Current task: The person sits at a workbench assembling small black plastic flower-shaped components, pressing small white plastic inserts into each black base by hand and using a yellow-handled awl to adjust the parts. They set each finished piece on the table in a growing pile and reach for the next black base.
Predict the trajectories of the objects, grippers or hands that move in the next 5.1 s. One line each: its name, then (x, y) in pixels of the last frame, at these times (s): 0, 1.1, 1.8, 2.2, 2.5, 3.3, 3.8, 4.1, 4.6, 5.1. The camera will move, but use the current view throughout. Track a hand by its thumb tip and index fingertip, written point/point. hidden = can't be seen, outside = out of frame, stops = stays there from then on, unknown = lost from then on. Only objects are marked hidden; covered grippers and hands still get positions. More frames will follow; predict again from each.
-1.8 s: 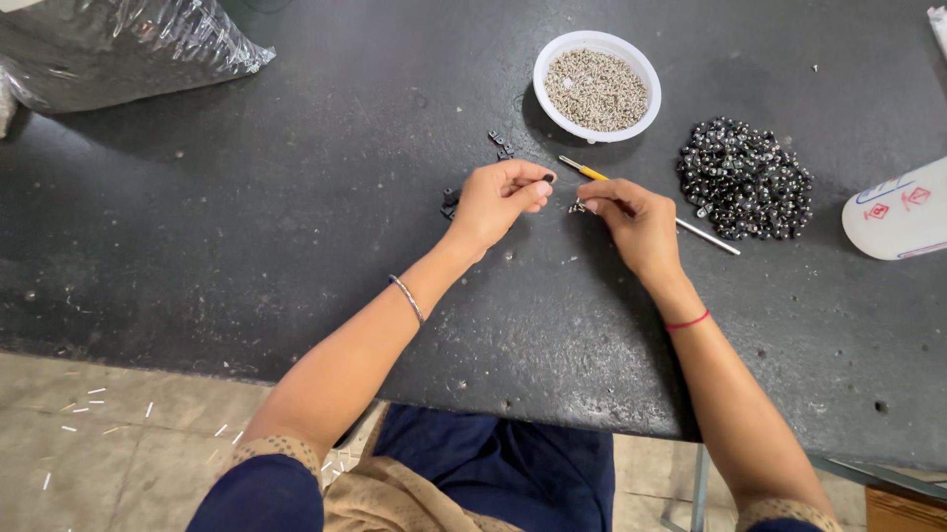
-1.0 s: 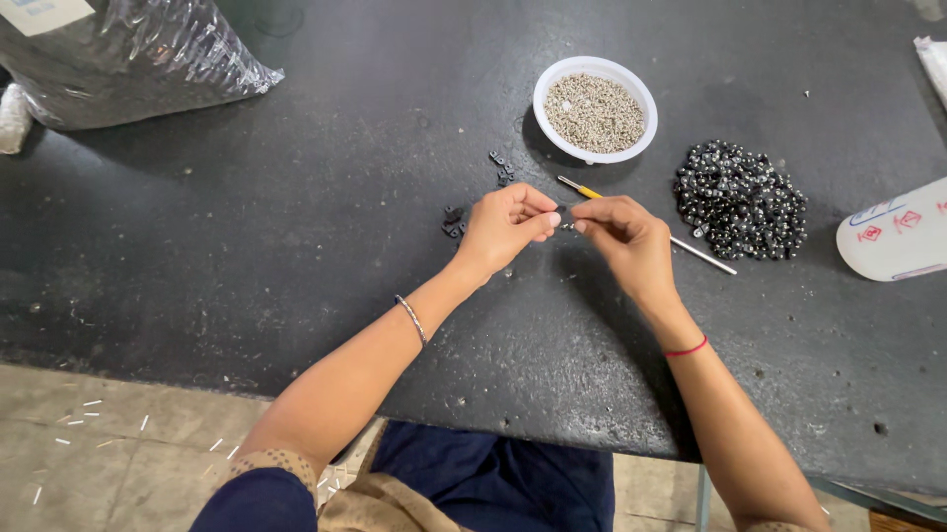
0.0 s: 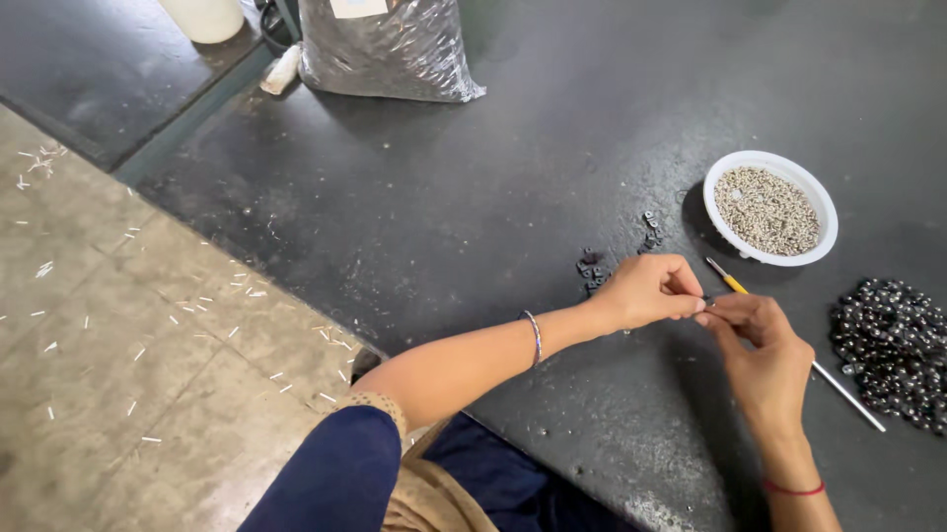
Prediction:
small black flower-shaped base: (707, 303) (709, 330) (707, 346) (695, 343) (733, 313) hidden hidden hidden hidden hidden
left hand: (697, 302)/(688, 294) (697, 335)/(696, 327) (699, 348)/(697, 346) (695, 346)/(686, 340) (649, 235)/(649, 231) (597, 203)/(597, 203) (600, 216)/(599, 214) (609, 203)/(608, 192) (612, 200)/(598, 157) (626, 245)/(658, 233)
right hand: (707, 314)/(723, 300) (718, 341)/(724, 336) (716, 352)/(713, 342) (699, 350)/(699, 341) (743, 321)/(747, 312) outside (859, 330)/(946, 333) (863, 324)/(941, 326) (735, 249)/(738, 247) (721, 249)/(718, 242)

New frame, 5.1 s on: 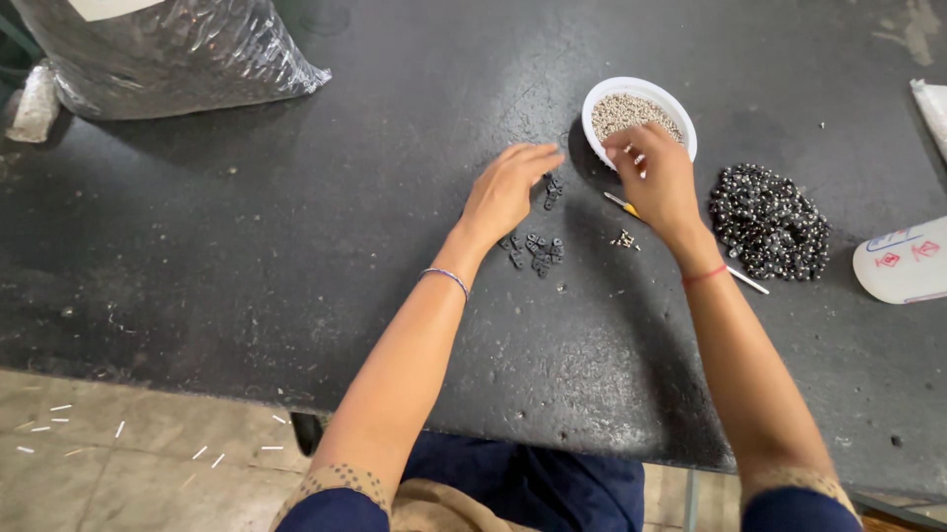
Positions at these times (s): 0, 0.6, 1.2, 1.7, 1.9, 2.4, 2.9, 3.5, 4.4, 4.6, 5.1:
small black flower-shaped base: hidden (565, 167) (614, 214) (622, 223) (626, 222) (629, 225) (631, 231) (622, 204) (626, 216) (634, 219) (643, 231)
left hand: (533, 176)/(558, 154) (557, 169)/(562, 163) (609, 220)/(611, 210) (612, 227)/(616, 220) (617, 228)/(617, 222) (623, 231)/(622, 226) (625, 235)/(623, 232) (615, 215)/(613, 205) (619, 224)/(619, 217) (627, 227)/(625, 222) (637, 239)/(633, 234)
right hand: (617, 151)/(612, 145) (662, 228)/(661, 218) (650, 240)/(649, 225) (646, 234)/(648, 224) (640, 234)/(645, 224) (641, 233)/(643, 225) (642, 236)/(635, 227) (671, 226)/(669, 215) (663, 226)/(659, 217) (662, 225)/(658, 218) (649, 236)/(654, 228)

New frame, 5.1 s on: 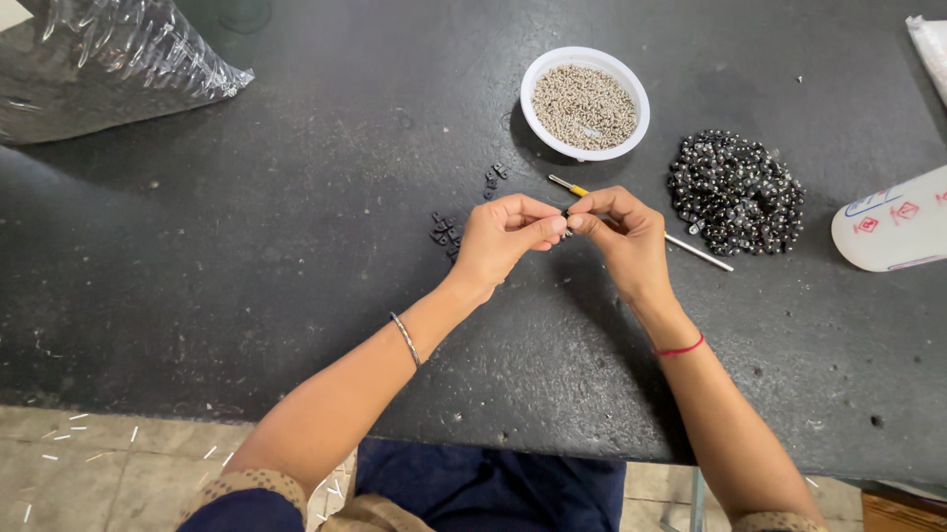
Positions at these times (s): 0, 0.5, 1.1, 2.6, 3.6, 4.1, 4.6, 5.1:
left hand: (557, 224)/(556, 219) (558, 228)/(556, 225) (558, 229)/(555, 227) (559, 231)/(552, 227) (446, 141)/(401, 79) (502, 206)/(486, 178) (490, 191)/(487, 188) (523, 191)/(530, 185)
right hand: (573, 220)/(578, 210) (570, 227)/(568, 215) (571, 229)/(568, 218) (564, 223)/(572, 224) (746, 180)/(769, 155) (610, 205)/(621, 162) (607, 242)/(604, 231) (599, 226)/(601, 218)

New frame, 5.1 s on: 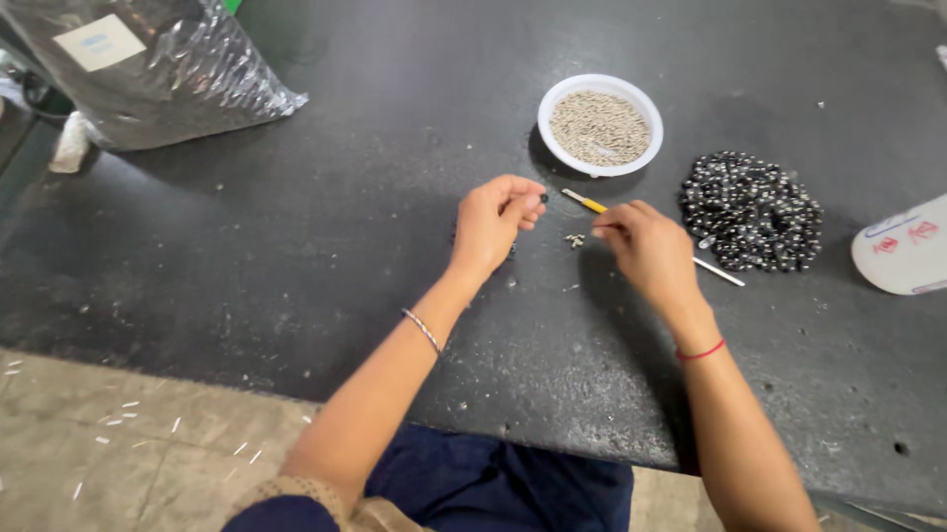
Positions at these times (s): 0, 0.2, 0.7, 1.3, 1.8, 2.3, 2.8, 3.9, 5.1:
small black flower-shaped base: (543, 198) (561, 209) (554, 208) (544, 215) (551, 220) (554, 224) (553, 224) (545, 220) (550, 227)
left hand: (532, 197)/(539, 192) (553, 212)/(559, 199) (544, 215)/(545, 203) (537, 220)/(538, 214) (544, 227)/(544, 221) (545, 234)/(549, 225) (547, 234)/(549, 226) (538, 226)/(539, 218) (544, 234)/(546, 228)
right hand: (601, 230)/(603, 223) (589, 224)/(595, 215) (567, 222)/(576, 212) (564, 224)/(575, 216) (558, 233)/(568, 222) (562, 230)/(566, 218) (565, 227)/(561, 221) (565, 224)/(571, 214) (561, 228)/(556, 223)

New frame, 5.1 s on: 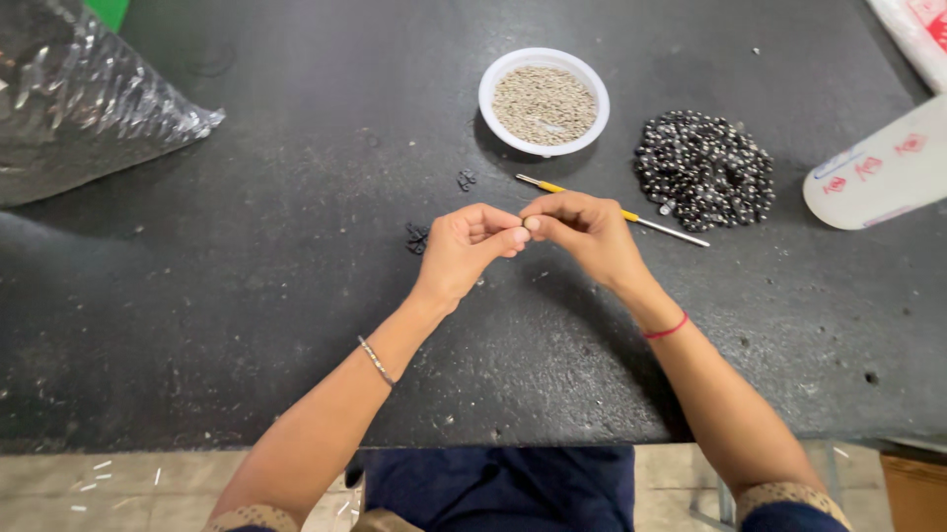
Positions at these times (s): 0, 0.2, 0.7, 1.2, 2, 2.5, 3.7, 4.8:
small black flower-shaped base: (524, 223) (560, 194) hidden hidden hidden hidden hidden hidden
small black flower-shaped base: hidden hidden hidden hidden hidden hidden (457, 172) (517, 215)
small heap of black plastic bases: (416, 238) (416, 238) (416, 238) (459, 260) (441, 243) (409, 224) stops
left hand: (519, 232)/(519, 225) (502, 218)/(504, 207) (389, 151)/(377, 111) (489, 210)/(480, 161) (448, 272)/(445, 197) (364, 133)/(278, 90) (453, 178)/(457, 167) (513, 225)/(508, 218)
right hand: (535, 222)/(529, 217) (574, 188)/(570, 180) (727, 123)/(721, 114) (615, 157)/(611, 153) (479, 275)/(476, 228) (563, 176)/(633, 106) (553, 232)/(551, 216) (530, 220)/(534, 211)

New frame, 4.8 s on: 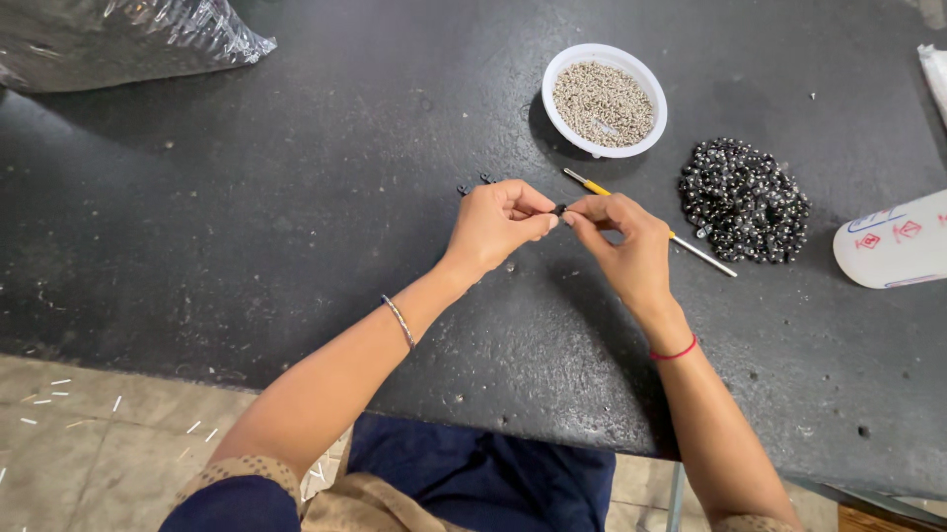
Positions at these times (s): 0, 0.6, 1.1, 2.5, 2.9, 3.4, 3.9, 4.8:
small black flower-shaped base: (559, 210) (554, 213) (554, 215) (538, 177) (527, 180) (518, 175) (523, 175) (513, 170)
left hand: (552, 220)/(548, 211) (547, 221)/(544, 213) (548, 225)/(545, 216) (525, 182)/(529, 173) (515, 174)/(511, 172) (510, 169)/(519, 164) (520, 180)/(527, 174) (514, 173)/(519, 171)
right hand: (572, 218)/(579, 210) (566, 218)/(568, 206) (566, 218)/(560, 207) (573, 227)/(569, 217) (582, 213)/(584, 205) (582, 208)/(582, 194) (581, 211)/(579, 197) (576, 211)/(574, 201)

